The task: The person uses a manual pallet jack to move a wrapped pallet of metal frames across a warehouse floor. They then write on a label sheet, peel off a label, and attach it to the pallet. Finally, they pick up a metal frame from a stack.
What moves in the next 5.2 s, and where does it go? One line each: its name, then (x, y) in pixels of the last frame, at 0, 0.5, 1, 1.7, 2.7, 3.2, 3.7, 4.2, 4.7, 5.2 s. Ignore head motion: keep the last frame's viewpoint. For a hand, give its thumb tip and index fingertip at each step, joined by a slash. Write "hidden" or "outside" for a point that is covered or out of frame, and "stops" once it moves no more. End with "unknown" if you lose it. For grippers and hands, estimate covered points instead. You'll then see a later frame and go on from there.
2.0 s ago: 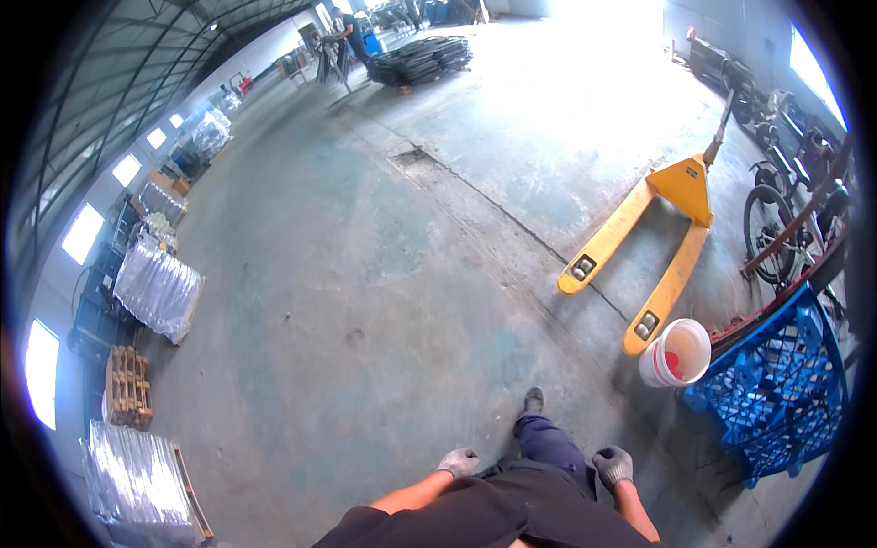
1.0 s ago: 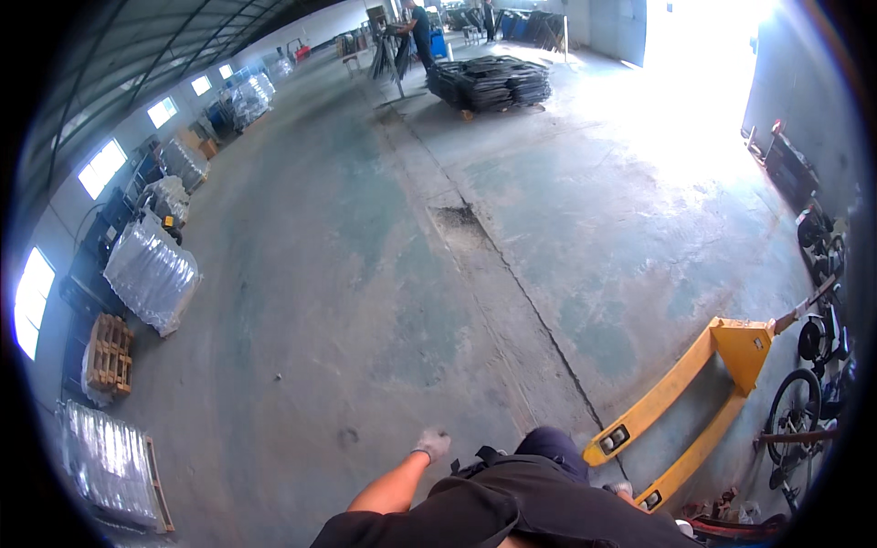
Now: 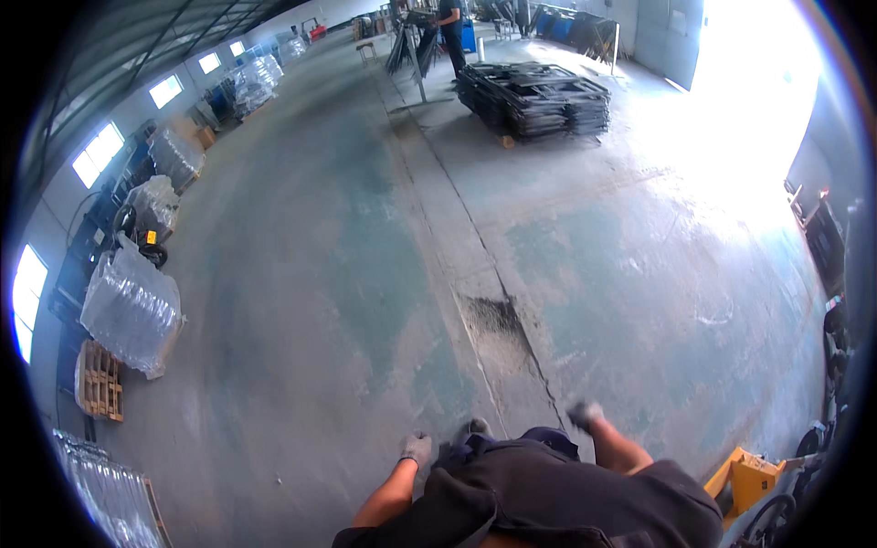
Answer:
left hand: (423, 445)/(424, 446) (399, 372)/(398, 378) (357, 263)/(358, 267) (341, 189)/(340, 195) (333, 133)/(334, 137) (335, 112)/(335, 115) (345, 89)/(345, 91) (354, 82)/(354, 84) (362, 70)/(362, 72) (370, 58)/(370, 60)
right hand: (563, 414)/(567, 419) (527, 354)/(531, 359) (422, 193)/(427, 196) (419, 184)/(424, 187) (399, 161)/(401, 165) (364, 83)/(367, 85) (392, 119)/(394, 122) (384, 78)/(386, 81) (388, 46)/(394, 46) (395, 38)/(397, 38)

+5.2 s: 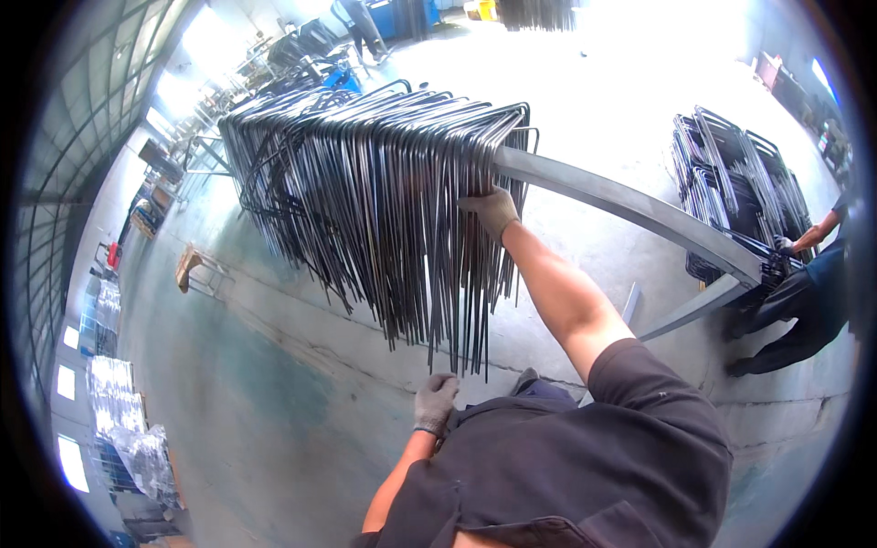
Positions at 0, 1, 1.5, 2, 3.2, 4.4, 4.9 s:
bundle of bent black metal rods: (480, 205) (577, 229) (580, 228) (583, 229) (618, 251) stops
bundle of bent black metal rods: hidden hidden hidden hidden (463, 212) (502, 211) (499, 208)
left hand: (450, 381)/(450, 380) (517, 235)/(518, 225) (475, 193)/(468, 182) (491, 227)/(487, 215) (458, 239)/(456, 231) (513, 227)/(514, 226) (512, 228)/(514, 227)
right hand: (462, 206)/(464, 199) (552, 243)/(556, 236) (558, 236)/(560, 231) (565, 238)/(566, 235) (603, 251)/(607, 245) (608, 254)/(614, 248) (613, 259)/(633, 258)

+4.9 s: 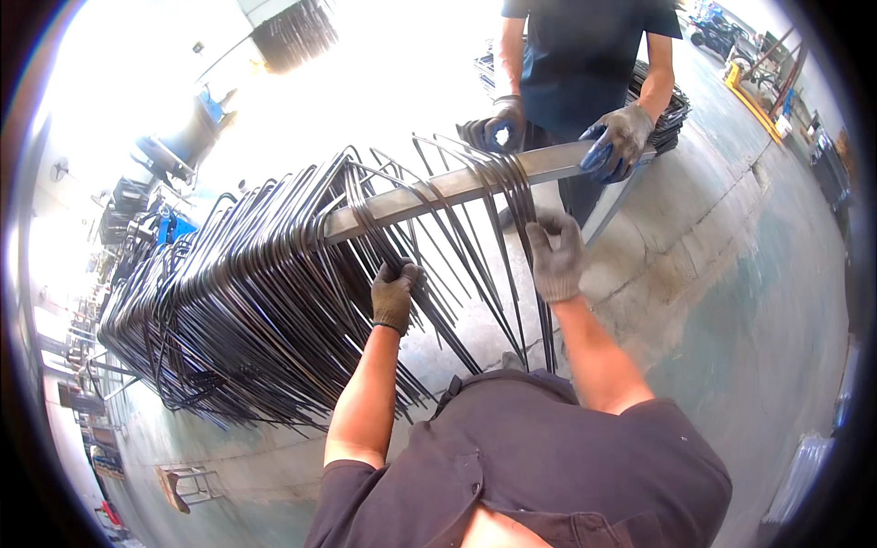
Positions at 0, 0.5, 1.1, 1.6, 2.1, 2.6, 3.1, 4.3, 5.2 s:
bundle of bent black metal rods: (523, 216) (572, 226) stops
bundle of bent black metal rods: (386, 253) (405, 244) (410, 233) (408, 232) (412, 227) (473, 217) (508, 202) (507, 225) (507, 225)
left hand: (411, 263)/(411, 261) (431, 260)/(431, 256) (440, 263)/(442, 259) (439, 315)/(439, 315) (428, 352)/(426, 349) (375, 313)/(376, 310) (344, 290)/(340, 285) (415, 316)/(416, 313) (428, 335)/(427, 331)
right hand: (523, 228)/(538, 214) (433, 238)/(435, 225) (405, 248)/(399, 243) (401, 250)/(395, 248) (405, 245)/(399, 242) (471, 222)/(463, 219) (498, 215)/(493, 212) (521, 212)/(510, 221) (525, 224)/(519, 228)

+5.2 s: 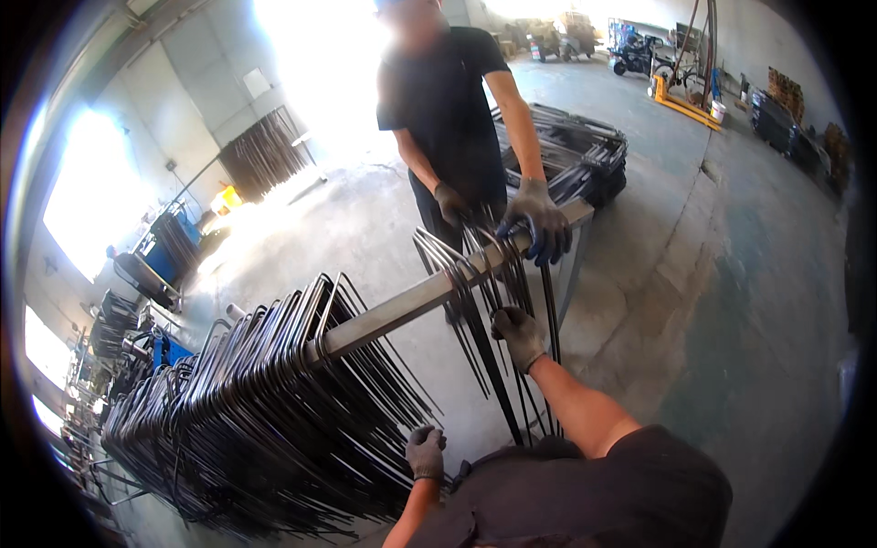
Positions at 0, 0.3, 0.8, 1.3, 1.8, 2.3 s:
left hand: (434, 430)/(433, 428) (436, 444)/(435, 441) (438, 456)/(437, 453) (448, 466)/(448, 463) (437, 454)/(437, 452) (417, 474)/(417, 470)
right hand: (497, 313)/(493, 317) (501, 340)/(510, 329) (517, 362)/(522, 351) (490, 387)/(488, 378) (473, 401)/(472, 394) (407, 398)/(407, 389)

